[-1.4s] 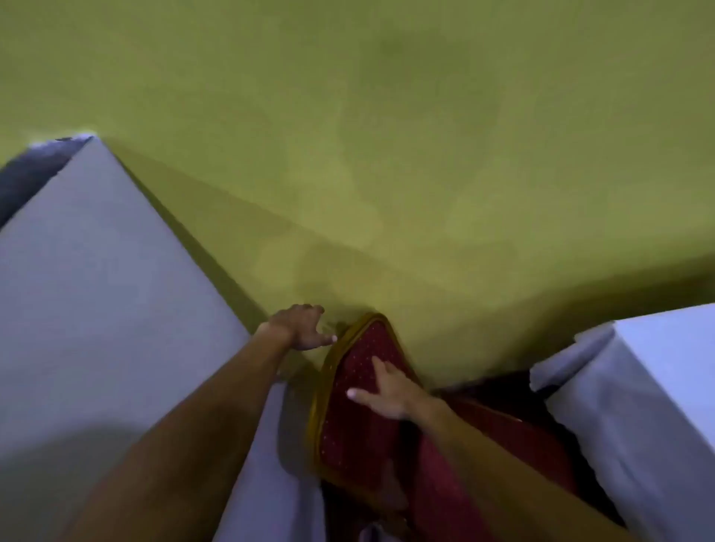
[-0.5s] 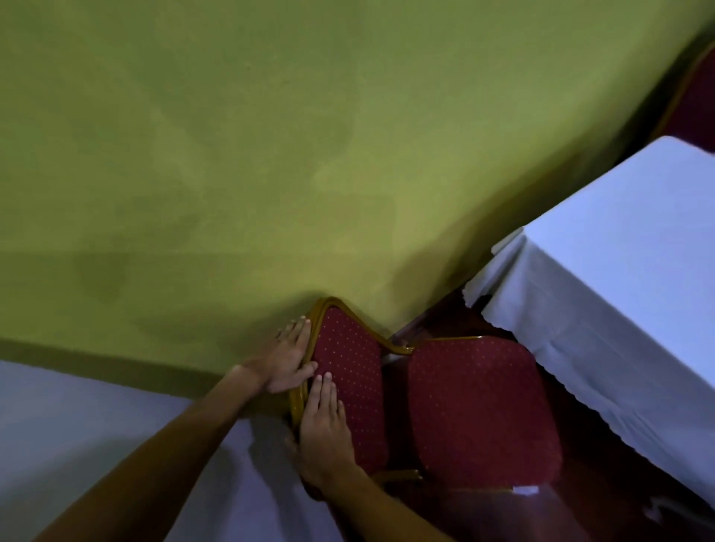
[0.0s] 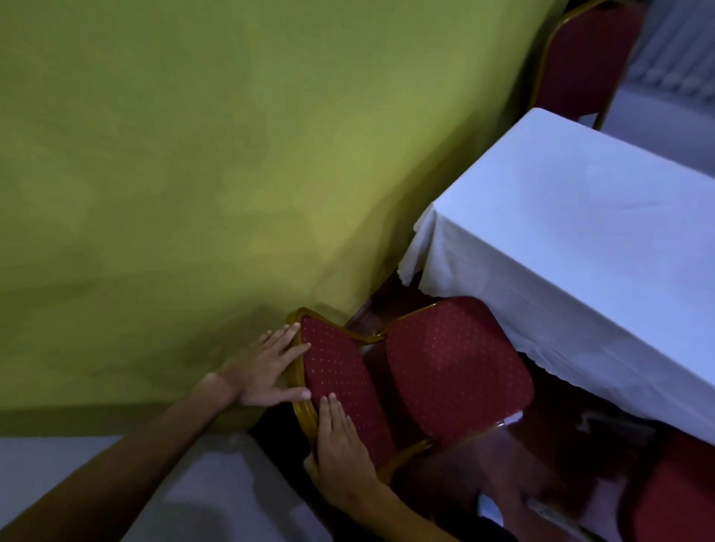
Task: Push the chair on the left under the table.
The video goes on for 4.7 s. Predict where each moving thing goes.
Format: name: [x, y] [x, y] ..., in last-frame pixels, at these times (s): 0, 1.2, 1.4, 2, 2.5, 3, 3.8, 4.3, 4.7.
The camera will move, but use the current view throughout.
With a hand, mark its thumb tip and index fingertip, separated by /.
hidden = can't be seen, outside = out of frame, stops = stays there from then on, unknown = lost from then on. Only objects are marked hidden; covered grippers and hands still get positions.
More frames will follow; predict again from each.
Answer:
red padded chair with gold frame: [397, 374] [436, 443] [440, 443] [436, 406] [435, 383] [445, 371] stops
red padded chair with gold frame: [676, 492] [676, 492] [676, 492] [676, 492] [676, 492] [676, 492] [676, 492] [676, 492] outside
left hand: [308, 392]/[308, 338] outside/[349, 510] outside/[353, 514] [389, 541]/[362, 456] [403, 508]/[385, 439] outside/[555, 538] outside outside outside
right hand: [313, 451]/[325, 394] outside outside outside/[433, 522] outside/[451, 497] outside outside outside outside

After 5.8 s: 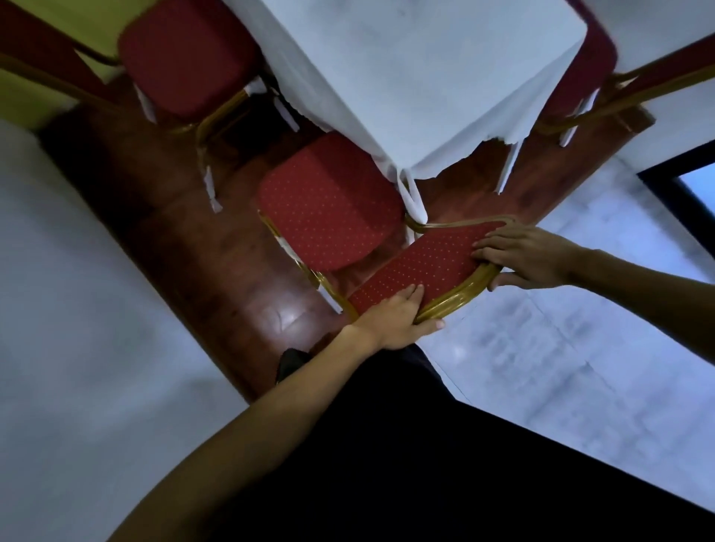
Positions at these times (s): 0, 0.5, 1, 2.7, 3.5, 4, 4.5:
red padded chair with gold frame: [363, 235] [338, 242] [285, 258] [238, 237] [247, 200] [269, 189] [268, 191]
left hand: [444, 323]/[418, 286] [340, 353]/[338, 316] [115, 368]/[126, 327] unknown
right hand: [484, 282]/[479, 254] [395, 334]/[416, 310] [159, 395]/[214, 372] [14, 290]/[69, 271] outside/[38, 181] [39, 177]/[92, 178] [51, 186]/[96, 188]

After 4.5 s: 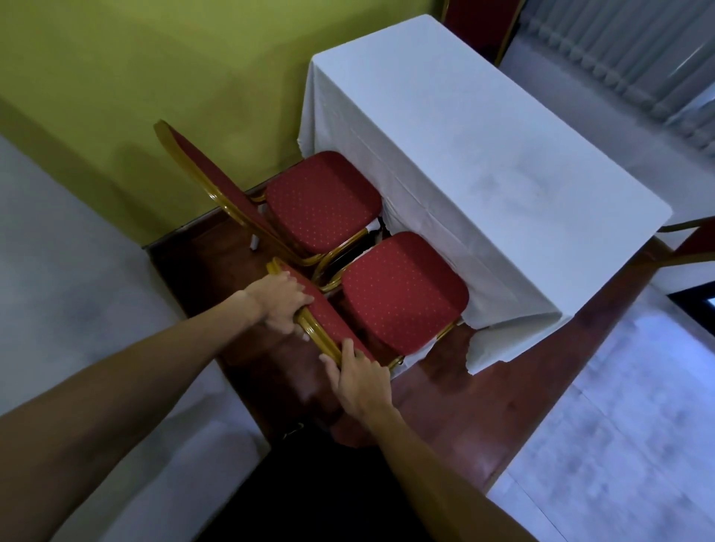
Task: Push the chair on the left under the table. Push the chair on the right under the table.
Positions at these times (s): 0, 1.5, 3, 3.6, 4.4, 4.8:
red padded chair with gold frame: [687, 244] [687, 244] [687, 244] [687, 244] [677, 217] [671, 218]
left hand: [311, 337]/[311, 294] [606, 407]/[586, 370] outside outside outside outside
right hand: [322, 356]/[345, 351] [643, 422]/[645, 401] outside outside outside outside

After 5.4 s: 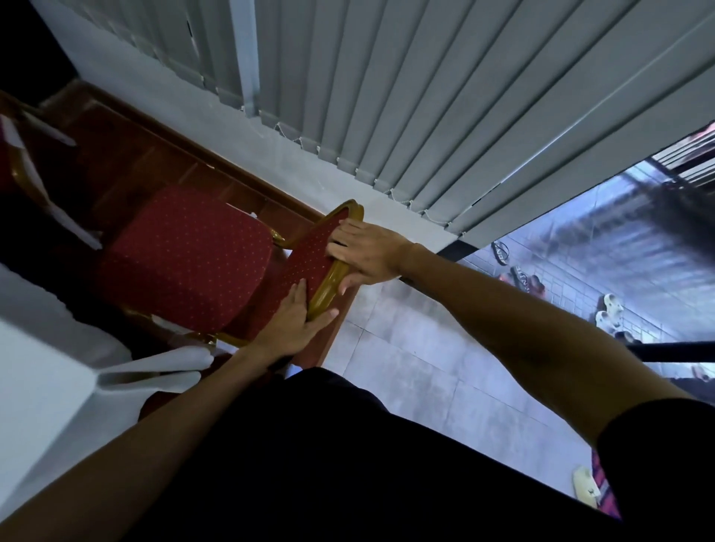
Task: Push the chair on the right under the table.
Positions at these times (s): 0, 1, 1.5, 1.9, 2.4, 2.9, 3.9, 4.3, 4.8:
red padded chair with gold frame: [235, 270] [213, 220] [222, 206] [225, 201] [228, 201] [206, 200] [145, 200] [131, 207] [130, 204]
left hand: [337, 310]/[303, 278] [307, 191]/[273, 180] [326, 141]/[290, 142] [334, 116]/[297, 122] [341, 94]/[307, 100] [306, 75]/[274, 83] [194, 19]/[162, 32] [172, 21]/[138, 44] [175, 19]/[141, 55]
right hand: [334, 286]/[335, 249] [305, 173]/[295, 147] [320, 128]/[306, 104] [327, 104]/[301, 72] [300, 99]/[283, 61] [270, 72]/[242, 44] [156, 30]/[115, 11] [132, 31]/[102, 20] outside/[99, 8]

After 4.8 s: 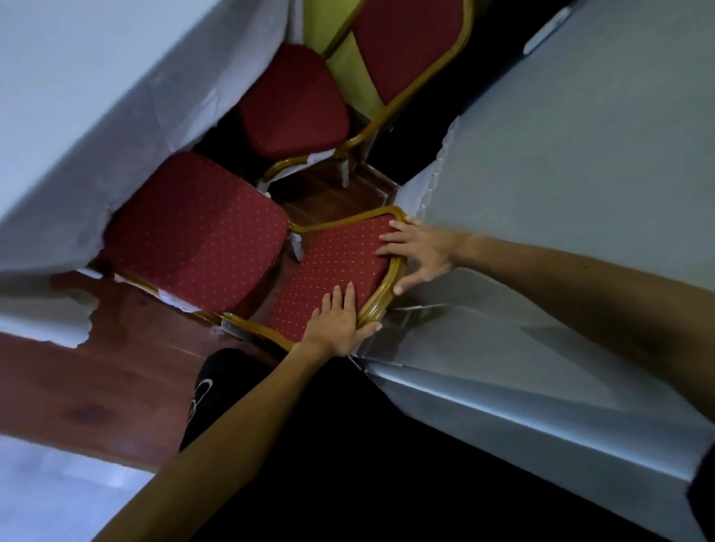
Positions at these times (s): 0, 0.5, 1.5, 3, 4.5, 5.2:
left hand: [381, 322]/[348, 284] [376, 316]/[339, 282] [389, 299]/[337, 287] [384, 292]/[333, 280] [413, 166]/[383, 187] [412, 189]/[370, 189]
right hand: [392, 288]/[377, 248] [400, 282]/[358, 255] [397, 275]/[367, 248] [394, 262]/[367, 234] [430, 93]/[415, 74] [460, 73]/[436, 63]

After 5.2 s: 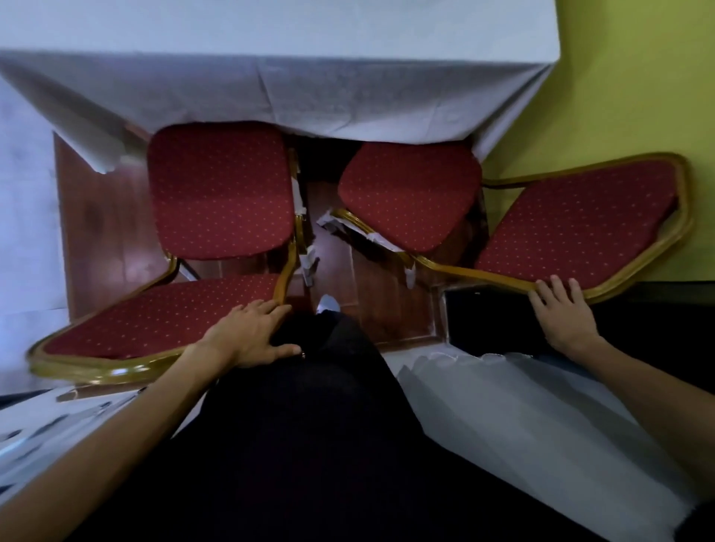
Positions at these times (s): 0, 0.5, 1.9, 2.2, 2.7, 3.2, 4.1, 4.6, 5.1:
red padded chair with gold frame: [480, 215] [483, 210] [393, 253] [388, 254] [387, 256] [378, 245] [380, 229] stops
left hand: [301, 348]/[290, 302] [322, 351]/[314, 303] [387, 385]/[387, 330] [431, 387]/[426, 335] [443, 382]/[428, 332] [405, 365]/[399, 318] [406, 335]/[393, 293] [417, 338]/[397, 297] [417, 341]/[397, 297]
right hand: [548, 324]/[535, 288] [570, 306]/[561, 265] [458, 381]/[459, 338] [503, 365]/[499, 324] [504, 362]/[499, 323] [469, 355]/[474, 318] [464, 323]/[479, 291] [475, 329]/[484, 294] [465, 338]/[473, 294]

